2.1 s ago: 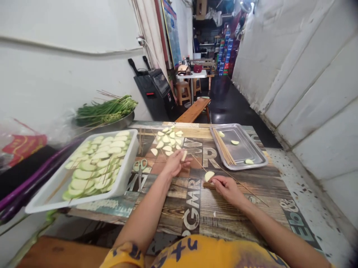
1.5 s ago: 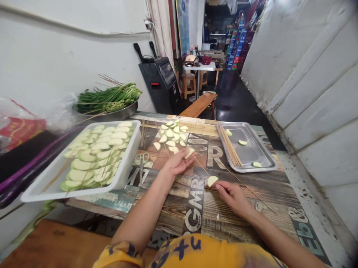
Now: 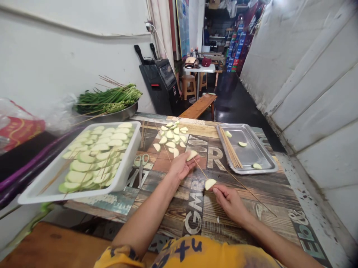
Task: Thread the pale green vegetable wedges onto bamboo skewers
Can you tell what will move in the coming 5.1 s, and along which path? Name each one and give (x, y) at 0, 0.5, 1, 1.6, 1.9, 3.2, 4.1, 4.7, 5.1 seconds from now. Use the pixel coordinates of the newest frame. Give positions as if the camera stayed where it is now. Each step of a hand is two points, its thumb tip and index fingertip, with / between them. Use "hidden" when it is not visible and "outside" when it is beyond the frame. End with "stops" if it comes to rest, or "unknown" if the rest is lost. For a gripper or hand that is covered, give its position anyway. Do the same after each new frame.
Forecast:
bamboo skewer: (207, 178) (208, 178) (207, 178) (221, 177) (220, 180) (207, 177) stops
pale green vegetable wedge: (210, 183) (210, 183) (210, 182) (218, 173) (217, 175) (210, 183) stops
pale green vegetable wedge: (192, 155) (194, 157) (197, 159) (214, 165) (213, 168) (206, 176) stops
left hand: (191, 151)/(193, 152) (193, 153)/(194, 154) (197, 156)/(198, 157) (196, 154)/(193, 150) (179, 152)/(173, 151) (189, 149)/(188, 150) (195, 153)/(193, 153) (193, 150)/(191, 152) (195, 152)/(192, 154)
right hand: (214, 189)/(208, 192) (214, 188)/(208, 190) (214, 187)/(208, 191) (220, 180)/(215, 181) (220, 182)/(214, 185) (215, 189)/(210, 194) stops

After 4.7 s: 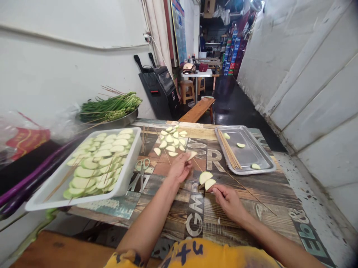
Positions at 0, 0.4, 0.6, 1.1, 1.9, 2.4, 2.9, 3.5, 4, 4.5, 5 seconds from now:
bamboo skewer: (206, 178) (207, 179) (207, 179) (212, 180) (216, 177) (207, 181) stops
pale green vegetable wedge: (210, 184) (210, 184) (210, 184) (212, 180) (216, 177) (210, 184) stops
pale green vegetable wedge: (205, 177) (206, 177) (206, 177) (209, 173) (213, 170) (205, 178) stops
pale green vegetable wedge: (192, 155) (194, 157) (195, 157) (206, 166) (209, 163) (200, 172) stops
pale green vegetable wedge: hidden hidden hidden (179, 170) (185, 164) (188, 153) (187, 153) (190, 154) (191, 153) (192, 154) (188, 152)
left hand: (191, 153)/(190, 154) (193, 155)/(191, 157) (195, 156)/(192, 158) (205, 162)/(203, 164) (188, 165)/(185, 165) (189, 156)/(188, 151) (187, 155)/(187, 152) (190, 156)/(190, 153) (191, 154)/(192, 153) (190, 155)/(192, 153) (187, 153)/(189, 152)
right hand: (213, 189)/(207, 193) (213, 189)/(208, 194) (213, 189)/(209, 194) (214, 185)/(212, 192) (219, 183)/(214, 186) (214, 190)/(210, 196) stops

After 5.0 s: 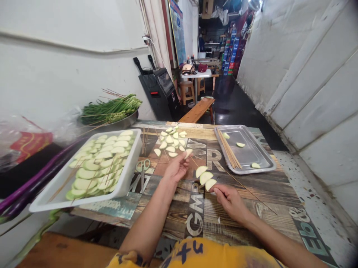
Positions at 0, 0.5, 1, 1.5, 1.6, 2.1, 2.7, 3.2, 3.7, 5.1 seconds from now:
pale green vegetable wedge: (210, 184) (210, 184) (211, 183) (210, 184) (211, 184) (211, 184) (213, 178) (213, 179) (213, 181) (209, 170)
pale green vegetable wedge: (206, 177) (206, 177) (206, 177) (206, 178) (206, 177) (206, 177) (209, 171) (209, 172) (208, 174) (205, 163)
pale green vegetable wedge: (201, 170) (201, 170) (202, 170) (201, 170) (202, 171) (202, 170) (205, 164) (206, 164) (203, 161) (202, 157)
pale green vegetable wedge: (188, 153) (190, 153) (192, 155) (192, 156) (192, 156) (194, 157) (199, 154) (196, 153) (196, 156) (199, 152)
left hand: (187, 153)/(189, 152) (188, 154)/(190, 153) (190, 154)/(193, 153) (191, 154)/(193, 154) (192, 154)/(194, 155) (193, 155)/(195, 156) (197, 155)/(200, 154) (207, 162)/(212, 165) (203, 159)/(206, 161) (215, 168)/(217, 171)
right hand: (215, 189)/(209, 193) (215, 189)/(210, 194) (215, 188)/(212, 194) (215, 189)/(209, 193) (215, 189)/(209, 193) (214, 189)/(210, 195) (216, 184)/(212, 189) (216, 184)/(212, 188) (217, 187)/(212, 192) (217, 184)/(213, 184)

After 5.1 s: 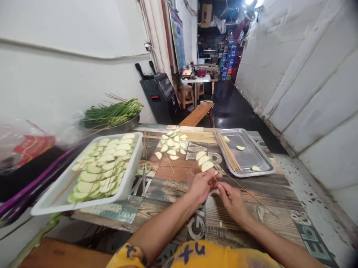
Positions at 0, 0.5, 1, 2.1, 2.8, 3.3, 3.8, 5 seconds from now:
pale green vegetable wedge: (211, 172) (214, 168) (207, 165) (213, 168) stops
pale green vegetable wedge: (207, 166) (211, 162) (204, 159) (211, 163) stops
pale green vegetable wedge: (201, 155) (207, 150) (200, 149) (207, 155) stops
pile of pale green vegetable wedges: (172, 144) (172, 144) (172, 144) (172, 144) (173, 146) (178, 151) (188, 181) (195, 176)
left hand: (217, 170)/(218, 174) (211, 166)/(214, 165) (208, 164)/(207, 164) (170, 152)/(165, 146) (170, 151)/(166, 145) (178, 162)/(172, 154) (188, 201)/(184, 181) (159, 178)/(160, 174)
right hand: (219, 186)/(214, 187) (218, 185)/(215, 185) (215, 191)/(212, 193) (225, 190)/(229, 192) (165, 134)/(169, 129) (167, 151)/(167, 148) (183, 179)/(179, 173) (185, 213)/(176, 200)

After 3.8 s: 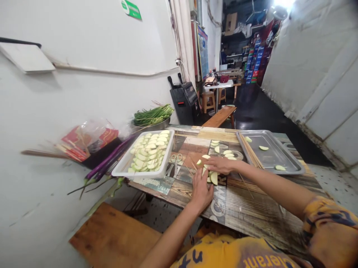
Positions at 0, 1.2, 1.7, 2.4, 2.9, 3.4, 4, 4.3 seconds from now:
pile of pale green vegetable wedges: (210, 171) (217, 167) (215, 167) (224, 170) stops
bamboo skewer: (271, 187) (271, 187) (271, 187) (262, 177) (257, 170) (242, 168) stops
left hand: (210, 186)/(207, 170) (186, 166)/(187, 163) (193, 175)/(199, 171) (219, 163)/(215, 151) (225, 158)/(223, 155) (223, 156)/(223, 155) stops
right hand: (207, 168)/(202, 164) (208, 193)/(201, 182) (219, 187)/(211, 183) (239, 175)/(237, 173) (265, 181)/(264, 182) (245, 177)/(238, 174) stops

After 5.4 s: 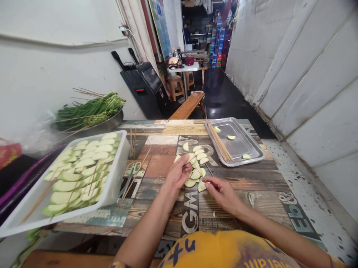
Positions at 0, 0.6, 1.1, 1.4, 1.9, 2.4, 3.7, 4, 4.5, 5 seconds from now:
bamboo skewer: (202, 177) (202, 177) (202, 177) (202, 177) (201, 178) (202, 177) (209, 166) (222, 157) (221, 161) (215, 167)
pale green vegetable wedge: (190, 157) (191, 157) (191, 158) (191, 157) (189, 157) (192, 159) (211, 167) (223, 159) (221, 161) (216, 167)
left hand: (190, 156)/(188, 157) (191, 157)/(192, 157) (189, 155)/(190, 158) (189, 155)/(189, 158) (188, 155)/(188, 158) (191, 156)/(190, 159) (208, 166)/(208, 164) (189, 162)/(188, 150) (204, 177)/(203, 167) (195, 162)/(191, 158)
right hand: (207, 183)/(201, 183) (209, 184)/(203, 183) (208, 184)/(202, 183) (208, 185)/(202, 184) (208, 186)/(202, 184) (209, 184)/(202, 183) (214, 175)/(210, 179) (225, 167)/(220, 169) (223, 169)/(217, 173) (218, 176)/(213, 179)

